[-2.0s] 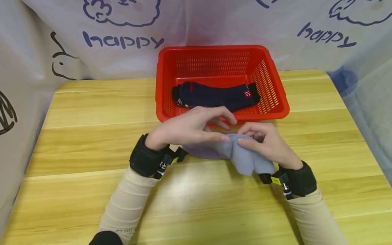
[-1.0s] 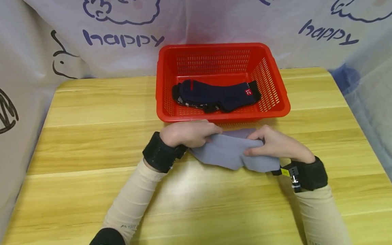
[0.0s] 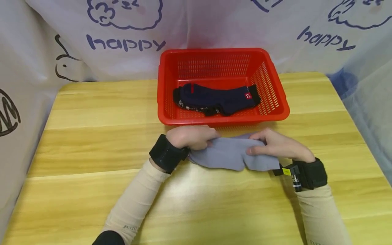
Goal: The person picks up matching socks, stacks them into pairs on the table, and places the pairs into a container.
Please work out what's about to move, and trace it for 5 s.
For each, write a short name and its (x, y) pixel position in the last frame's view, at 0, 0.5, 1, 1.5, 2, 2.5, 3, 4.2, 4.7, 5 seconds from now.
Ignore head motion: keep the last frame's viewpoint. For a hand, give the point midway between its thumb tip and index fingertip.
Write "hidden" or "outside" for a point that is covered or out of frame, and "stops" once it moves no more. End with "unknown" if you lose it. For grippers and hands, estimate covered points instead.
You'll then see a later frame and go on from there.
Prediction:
left hand: (210, 145) (203, 141) (202, 138) (202, 138) (214, 139) (216, 151) (209, 155) (208, 150) stops
right hand: (249, 151) (249, 142) (253, 140) (252, 138) (252, 137) (240, 146) (237, 154) (239, 145) (244, 146) (249, 146)

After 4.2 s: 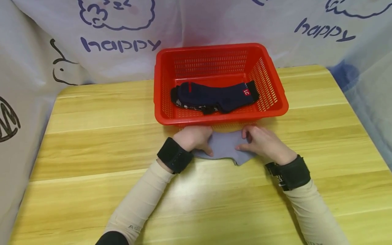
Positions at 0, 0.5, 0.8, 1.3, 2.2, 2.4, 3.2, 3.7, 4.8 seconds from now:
left hand: (207, 149) (205, 148) (204, 149) (203, 150) (220, 153) (217, 153) (206, 149) (207, 148) (220, 144)
right hand: (238, 143) (244, 144) (249, 144) (253, 145) (234, 153) (235, 153) (238, 142) stops

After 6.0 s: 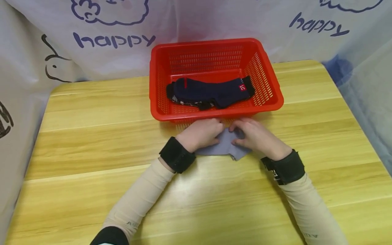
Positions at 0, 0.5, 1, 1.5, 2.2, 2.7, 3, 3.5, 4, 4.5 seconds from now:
light gray sock: (224, 143) (225, 145) (224, 151) (225, 150) (223, 156) (223, 153) (223, 155) (222, 155) (221, 158) (221, 162)
left hand: (216, 134) (221, 134) (217, 145) (214, 145) (206, 145) (192, 141) (189, 143) (186, 147) (185, 149) (206, 149)
right hand: (230, 136) (230, 138) (230, 142) (233, 138) (235, 141) (237, 138) (240, 139) (241, 138) (240, 139) (234, 149)

